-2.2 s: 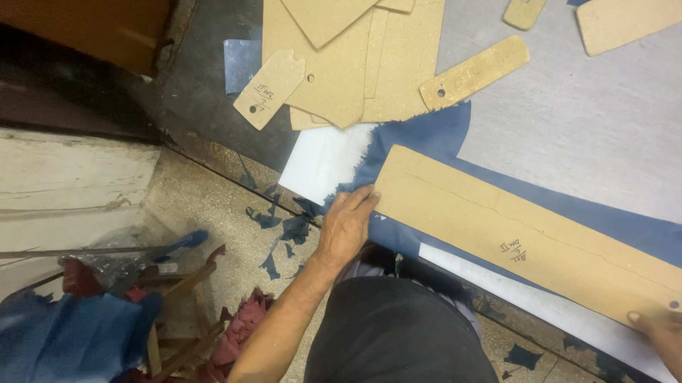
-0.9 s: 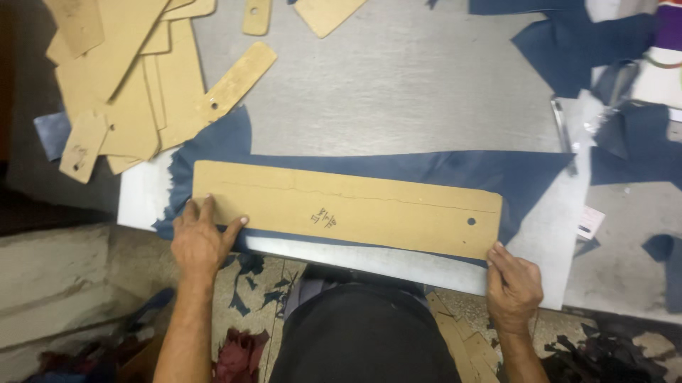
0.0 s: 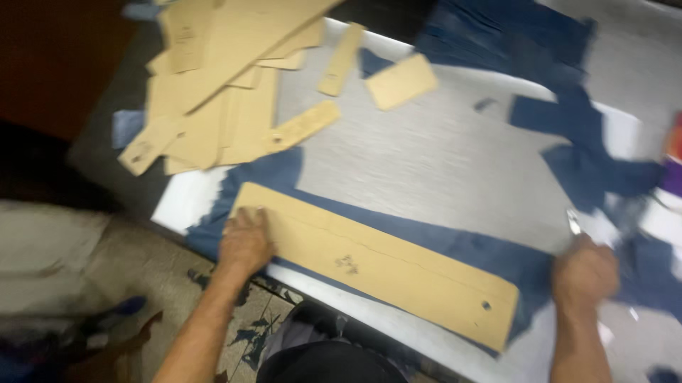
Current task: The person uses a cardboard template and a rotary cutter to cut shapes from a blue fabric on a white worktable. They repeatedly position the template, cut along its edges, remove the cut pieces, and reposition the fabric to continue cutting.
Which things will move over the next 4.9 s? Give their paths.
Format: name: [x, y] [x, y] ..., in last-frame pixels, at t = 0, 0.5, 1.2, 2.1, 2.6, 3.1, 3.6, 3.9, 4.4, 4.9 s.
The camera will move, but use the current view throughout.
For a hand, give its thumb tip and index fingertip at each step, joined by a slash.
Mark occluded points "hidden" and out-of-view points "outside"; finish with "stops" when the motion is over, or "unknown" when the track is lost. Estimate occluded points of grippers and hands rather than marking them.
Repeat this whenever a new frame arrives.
long cardboard template: [373, 264] [316, 244] [312, 241] [313, 246] [340, 249] [348, 264] [362, 259] [359, 260] stops
metal cutting knife: [575, 226] [432, 227] [242, 228] [265, 187] [344, 223] [445, 268] [544, 315] [512, 307] outside [277, 265]
left hand: [276, 245]/[258, 205] [314, 251]/[279, 205] [316, 259]/[289, 220] [312, 248]/[277, 202] [302, 250]/[260, 198] [289, 252]/[251, 202] [406, 287]/[408, 265] [483, 329]/[504, 286] [481, 335]/[499, 296] [237, 221]/[261, 214]
right hand: [578, 245]/[577, 247] [483, 134]/[481, 123] [268, 215]/[250, 216] [285, 189]/[273, 181] [367, 246]/[354, 221] [473, 292]/[460, 268] [538, 329]/[542, 316] [505, 318]/[513, 307] outside [294, 284]/[288, 269]

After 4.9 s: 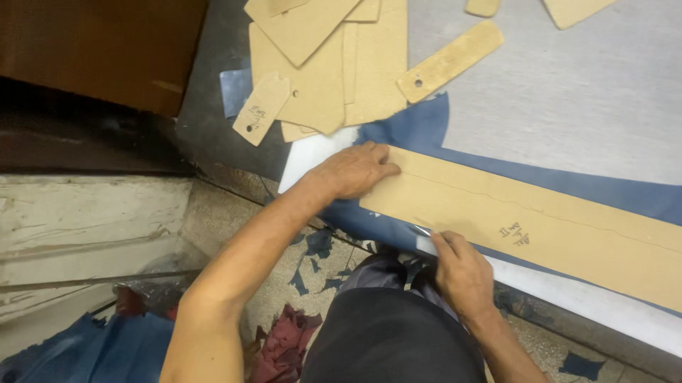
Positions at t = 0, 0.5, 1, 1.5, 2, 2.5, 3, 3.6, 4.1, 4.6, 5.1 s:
long cardboard template: [533, 227] [528, 220] [547, 231] [526, 227] [516, 224] [672, 294] outside hidden hidden hidden hidden
metal cutting knife: [425, 232] [373, 214] [498, 259] [535, 273] outside hidden hidden outside outside outside [522, 239]
ragged blue fabric piece: [554, 181] [554, 181] [554, 181] [554, 181] [554, 181] [554, 181] [506, 197] [539, 208] [531, 209] [409, 157] [435, 152]
long rectangular blue fabric panel: hidden hidden hidden hidden hidden hidden hidden hidden hidden [571, 239] [508, 208]
left hand: [369, 184]/[393, 173] [392, 180]/[428, 176] [395, 193]/[412, 185] [533, 240]/[587, 242] [512, 224]/[572, 238] [538, 266]/[578, 262] [544, 292]/[574, 265] [509, 289]/[538, 282] [320, 182]/[323, 177] [403, 196]/[405, 180] [433, 161]/[440, 145]
right hand: [445, 252]/[437, 235] [392, 239]/[379, 211] [530, 292]/[512, 259] [571, 300]/[551, 278] outside outside outside outside [667, 293]/outside outside [515, 233]/[532, 225]

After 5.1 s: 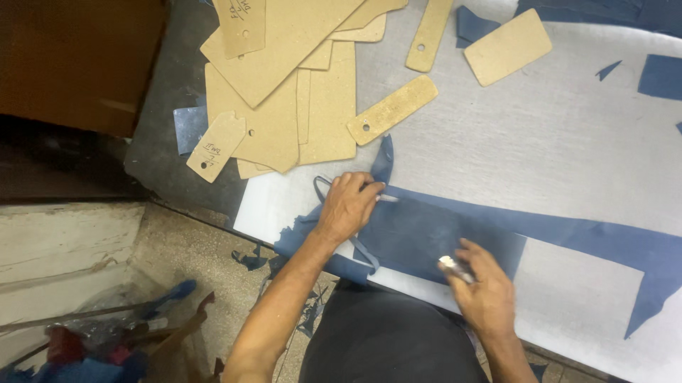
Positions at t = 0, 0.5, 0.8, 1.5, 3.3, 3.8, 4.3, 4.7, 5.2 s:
metal cutting knife: [456, 269] [542, 233] [605, 205] outside hidden [628, 301] [574, 305] [611, 308] [594, 250]
ragged blue fabric piece: [378, 189] [383, 189] [379, 189] [467, 212] [444, 203] [435, 212] stops
long rectangular blue fabric panel: [442, 243] [439, 273] [534, 335] [642, 149] outside outside hidden hidden hidden
short narrow cardboard template with hole: [392, 110] [392, 110] [392, 110] [392, 110] [392, 110] [401, 104] [538, 237] [547, 243] [547, 242]
left hand: [375, 198]/[381, 184] [383, 193]/[377, 170] [373, 181]/[369, 170] [520, 190]/[523, 182] [351, 173]/[344, 169] [378, 140]/[374, 115] [497, 247]/[511, 229] [505, 248]/[517, 236] [555, 272]/[583, 253]
right hand: [449, 264]/[464, 256] [499, 326]/[499, 314] [591, 365]/[598, 361] outside unknown

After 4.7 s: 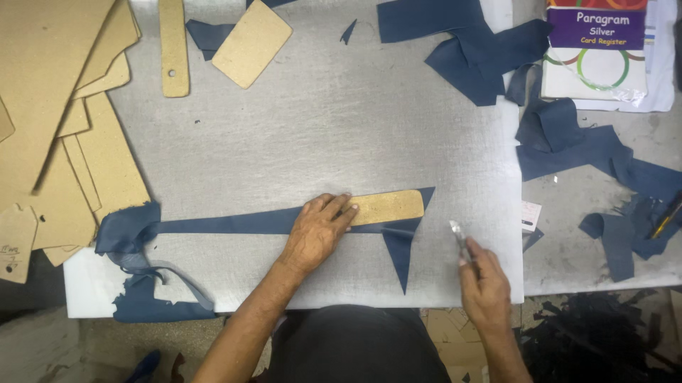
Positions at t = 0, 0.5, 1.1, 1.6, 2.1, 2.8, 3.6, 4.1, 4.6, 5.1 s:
metal cutting knife: [460, 242] [420, 197] [407, 256] [341, 250] [343, 236] [442, 223] [349, 168] [292, 134] [297, 253] [340, 219]
ragged blue fabric piece: [266, 222] [266, 222] [266, 222] [266, 222] [266, 222] [266, 222] [266, 222] [161, 230] [142, 236] [120, 233]
short narrow cardboard template with hole: [375, 209] [371, 209] [375, 210] [386, 211] [386, 214] [379, 215] [275, 129] [282, 127] [288, 228] [285, 228]
left hand: [347, 226]/[355, 210] [392, 232]/[409, 205] [377, 207]/[384, 203] [371, 205]/[390, 202] [359, 218]/[391, 204] [356, 217]/[385, 206] [377, 237]/[372, 219] [221, 247]/[216, 234] [202, 233]/[208, 219] [309, 281]/[295, 232]
right hand: [456, 263]/[462, 245] [425, 216]/[426, 197] [399, 268]/[403, 251] [340, 259]/[340, 241] [370, 242]/[353, 233] [480, 232]/[457, 219] unknown

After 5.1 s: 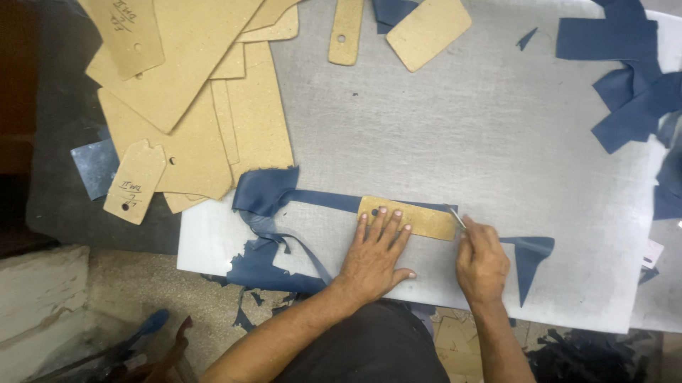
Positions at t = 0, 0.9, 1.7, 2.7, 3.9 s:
metal cutting knife: [459, 220] [399, 238] [467, 224] [670, 174] [670, 174]
ragged blue fabric piece: [282, 199] [282, 199] [282, 199] hidden [248, 238]
short narrow cardboard template with hole: [407, 218] [417, 222] [402, 129] [444, 163] [155, 169]
left hand: [418, 275]/[409, 224] [420, 213]/[407, 212] [373, 160]/[386, 151] [437, 175]/[445, 161] [236, 237]/[216, 226]
right hand: [463, 232]/[463, 216] [401, 251]/[404, 237] [444, 230]/[463, 232] [638, 185]/[662, 173] [277, 198]/[271, 168]

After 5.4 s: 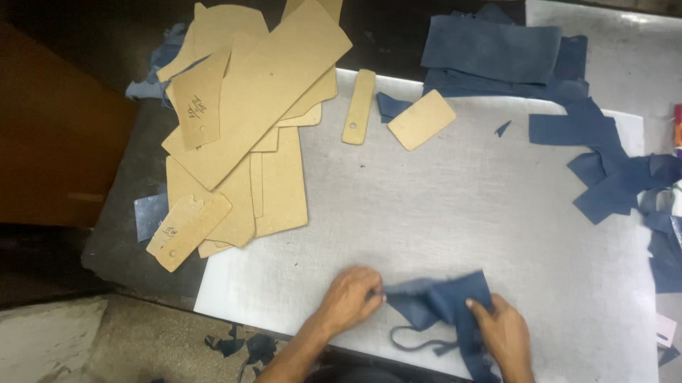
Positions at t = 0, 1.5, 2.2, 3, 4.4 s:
ragged blue fabric piece: [448, 303] [453, 274] stops
rounded rectangular cardboard template: [422, 119] [422, 119] [394, 156] [338, 264] [336, 267]
left hand: [384, 298]/[375, 292] [428, 171]/[422, 141] [387, 193]/[366, 162] [340, 286]/[323, 258] [193, 246]/[184, 229]
right hand: [473, 305]/[482, 311] [514, 271]/[518, 276] [522, 284]/[526, 289] [529, 272]/[535, 277] unknown

